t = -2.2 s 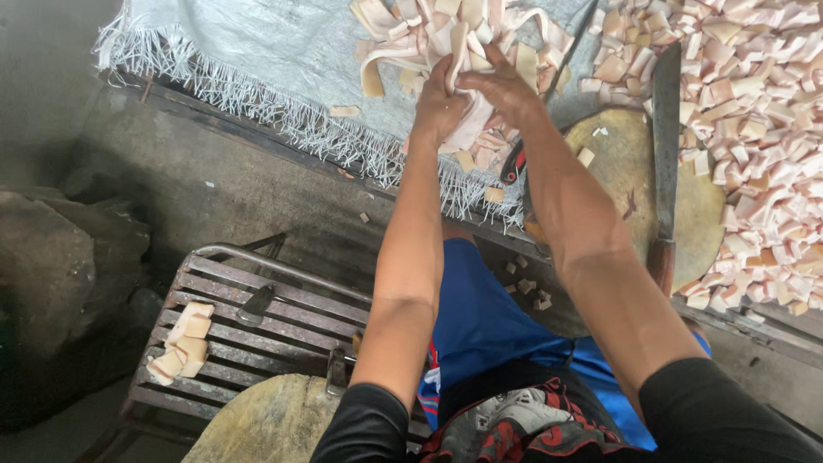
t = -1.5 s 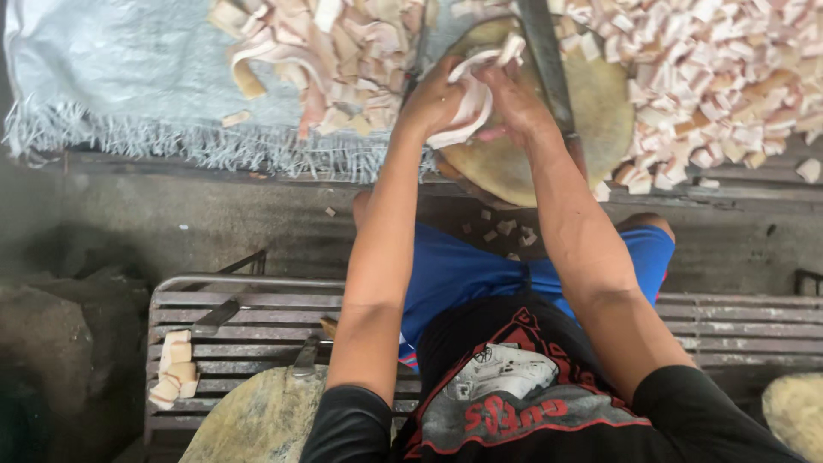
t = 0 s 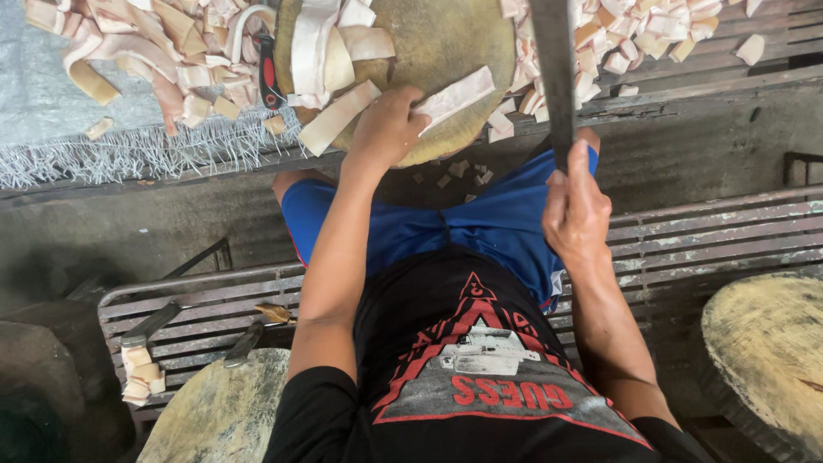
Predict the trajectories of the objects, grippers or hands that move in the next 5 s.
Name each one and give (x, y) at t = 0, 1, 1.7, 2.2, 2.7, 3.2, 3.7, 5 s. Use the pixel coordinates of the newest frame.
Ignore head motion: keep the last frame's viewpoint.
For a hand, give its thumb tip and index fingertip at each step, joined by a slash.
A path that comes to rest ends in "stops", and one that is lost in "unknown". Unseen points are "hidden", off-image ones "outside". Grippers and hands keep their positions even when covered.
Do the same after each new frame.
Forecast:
machete with wooden handle: (558, 84) (557, 89) (468, 101) (464, 105) (470, 124) (492, 41) (436, 70) (504, 74)
pale pink pork skin strip: (453, 99) (443, 105) (440, 115) (397, 112) (407, 116) hidden hidden hidden
long cream pork skin strip: (339, 117) (339, 117) (339, 117) (339, 117) (339, 117) (339, 117) (339, 117) (438, 105)
left hand: (428, 116)/(421, 93) (429, 112)/(424, 99) (442, 102)/(432, 95) (404, 129)/(393, 98) (414, 140)/(398, 92) (482, 142)/(465, 105) (434, 135)/(417, 116) (416, 116)/(425, 86)
right hand: (557, 177)/(575, 142) (550, 187)/(566, 152) (527, 204)/(526, 165) (522, 206)/(522, 167) (541, 198)/(538, 164) (495, 100)/(509, 53) (490, 160)/(491, 116) (512, 152)/(530, 100)

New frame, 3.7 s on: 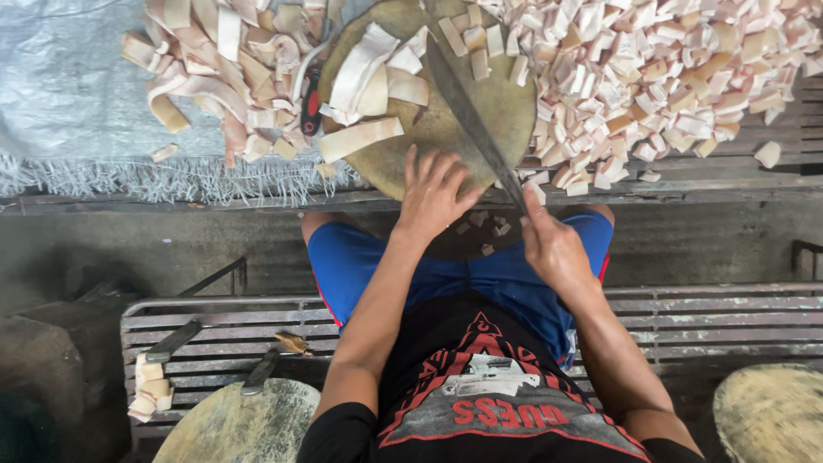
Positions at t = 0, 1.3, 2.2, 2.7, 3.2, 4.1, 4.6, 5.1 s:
machete with wooden handle: (478, 129) (545, 145) (586, 152) (566, 148) (539, 146) (492, 169) (544, 111) (564, 147)
long cream pork skin strip: (360, 138) (484, 164) (475, 177) (473, 171) (470, 168) (465, 172) hidden hidden
wide white pork skin strip: (360, 68) (360, 68) (360, 68) (360, 68) (360, 68) (360, 68) (371, 78) (475, 171)
left hand: (474, 189)/(460, 171) (460, 172)/(472, 147) (445, 208)/(452, 186) (447, 196)/(454, 180) (454, 190)/(458, 176) (391, 125)/(373, 101) (378, 84)/(368, 70) (456, 187)/(453, 172)
right hand: (525, 219)/(532, 181) (547, 215)/(569, 171) (581, 234)/(603, 204) (565, 243)/(579, 213) (551, 244)/(564, 212) (550, 267)/(548, 235) (579, 189)/(580, 151) (573, 222)/(587, 186)

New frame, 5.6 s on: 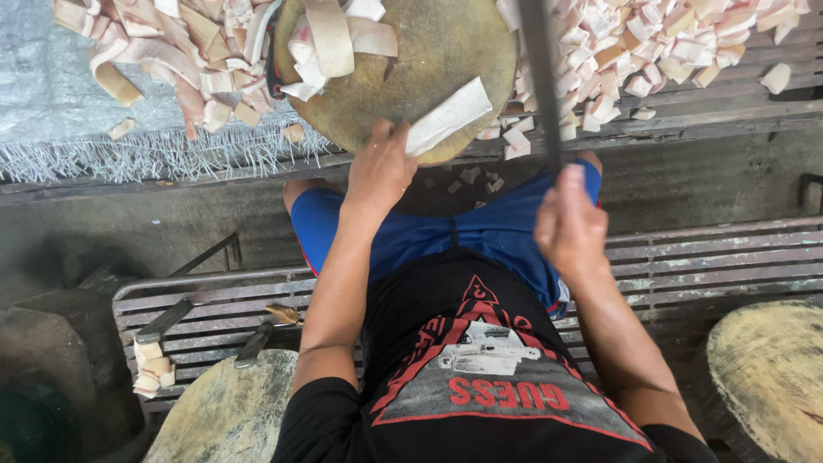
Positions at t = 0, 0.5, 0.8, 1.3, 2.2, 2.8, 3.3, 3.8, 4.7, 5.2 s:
machete with wooden handle: (543, 84) (477, 91) (544, 92) (514, 96) (494, 109) (435, 147) (506, 61) (530, 92) (476, 86) (480, 82)
wide white pork skin strip: (445, 118) (442, 122) (433, 122) (427, 126) (414, 133) hidden hidden hidden hidden hidden
curved tan pork skin strip: (331, 36) (331, 36) (331, 36) (331, 36) (331, 36) (323, 40) (349, 29) (464, 106) (450, 119) (446, 119)
left hand: (410, 159)/(404, 126) (416, 150)/(413, 124) (416, 148)/(413, 123) (416, 146)/(410, 124) (422, 149)/(403, 125) (326, 49)/(288, 20) (365, 44)/(352, 27) (434, 135)/(445, 115) (424, 152)/(427, 135) (414, 145)/(427, 128)
right hand: (556, 196)/(574, 162) (529, 199)/(536, 161) (550, 191)/(567, 160) (528, 201)/(539, 169) (516, 212)/(525, 177) (516, 228)/(506, 190) (546, 151)/(548, 107) (551, 172)/(565, 132) (538, 198)/(537, 157) (535, 199)/(537, 161)

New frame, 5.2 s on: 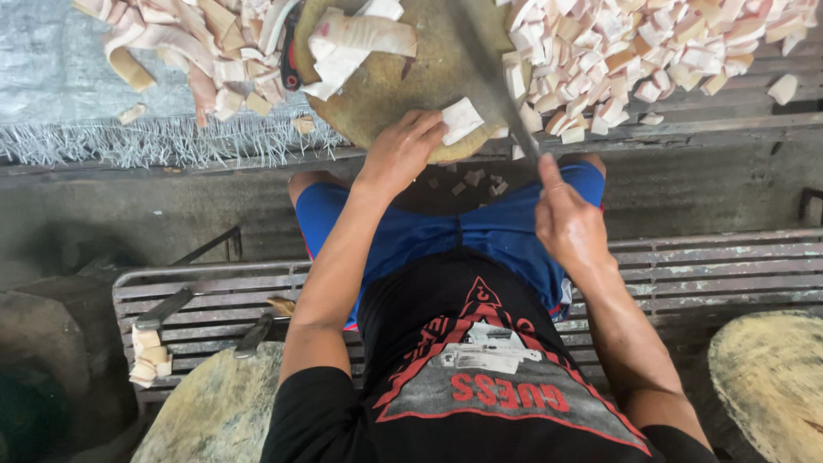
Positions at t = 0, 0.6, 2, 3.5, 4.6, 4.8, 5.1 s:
machete with wooden handle: (495, 84) (545, 101) (524, 80) (492, 88) (584, 102) (479, 107) (566, 108)
pinkish tan pork skin strip: (369, 33) (369, 33) (463, 131) (459, 123) (462, 116) (467, 115) (469, 114)
left hand: (426, 144)/(440, 128) (430, 141)/(436, 132) (446, 123)/(450, 113) (430, 162)/(426, 138) (443, 141)/(442, 126) (454, 137)/(453, 126) (456, 133)/(454, 124)
right hand: (545, 202)/(548, 163) (556, 204)/(575, 171) (555, 167)/(560, 128) (544, 197)/(544, 158) (574, 205)/(599, 175) (531, 213)/(533, 173) (567, 207)/(590, 174)

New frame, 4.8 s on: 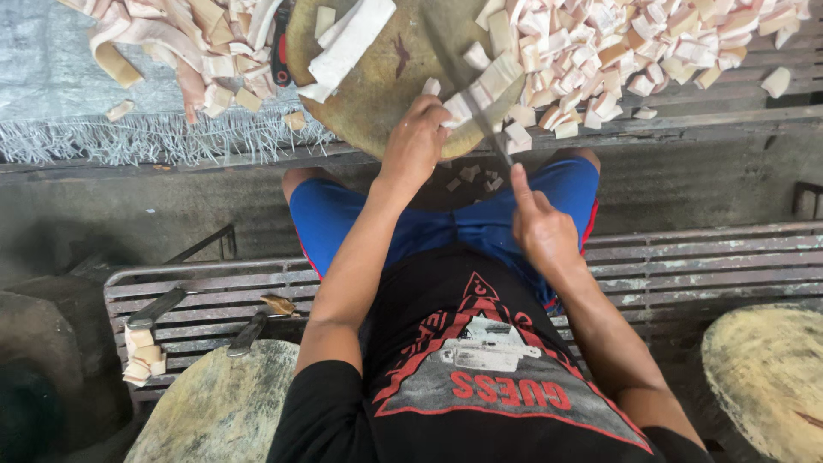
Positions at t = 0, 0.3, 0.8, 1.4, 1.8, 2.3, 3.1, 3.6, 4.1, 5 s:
machete with wooden handle: (472, 100) (560, 101) (501, 101) (503, 56) (510, 59) (523, 87) (537, 93) (474, 107) (451, 118) (494, 104)
flat white pork skin strip: (351, 44) (351, 44) (351, 44) (357, 47) (367, 33) (446, 116) (447, 120) (438, 124) (432, 125) (428, 127)
left hand: (447, 131)/(446, 120) (449, 127)/(447, 118) (420, 120)/(424, 105) (348, 94)/(317, 61) (364, 58)/(353, 44) (416, 132)/(415, 119) (415, 135)/(410, 121) (412, 135)/(409, 122) (415, 134)/(412, 122) (417, 129)/(414, 123)
right hand: (525, 207)/(527, 167) (560, 201)/(583, 167) (534, 210)/(540, 173) (548, 138)/(545, 95) (550, 140)/(548, 96) (550, 170)/(561, 129) (549, 196)/(561, 161) (529, 202)/(532, 163) (515, 206)/(512, 166) (517, 208)/(526, 172)

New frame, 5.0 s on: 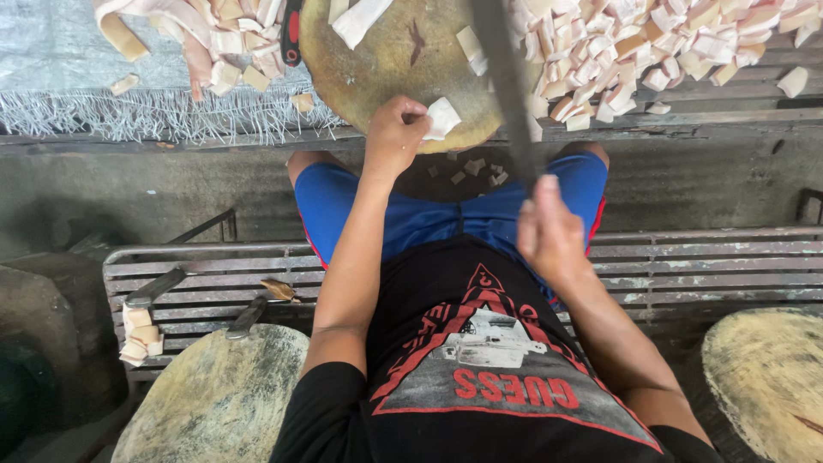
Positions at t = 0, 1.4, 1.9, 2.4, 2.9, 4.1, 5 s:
machete with wooden handle: (509, 96) (513, 71) (526, 89) (507, 88) (464, 101) (475, 101) (482, 4)
narrow white pork skin strip: (363, 17) (444, 82) (449, 118) (445, 123) (444, 117) (438, 110) hidden
left hand: (427, 120)/(424, 113) (410, 113)/(421, 85) (412, 157)/(420, 112) (409, 157)/(417, 137) (420, 155)/(423, 136) (412, 147)/(407, 140) (418, 101)/(409, 81)
right hand: (527, 204)/(539, 167) (549, 147)/(549, 105) (551, 189)/(561, 151) (539, 198)/(547, 158) (529, 193)/(532, 157) (531, 211)/(530, 175) (492, 30)/outside

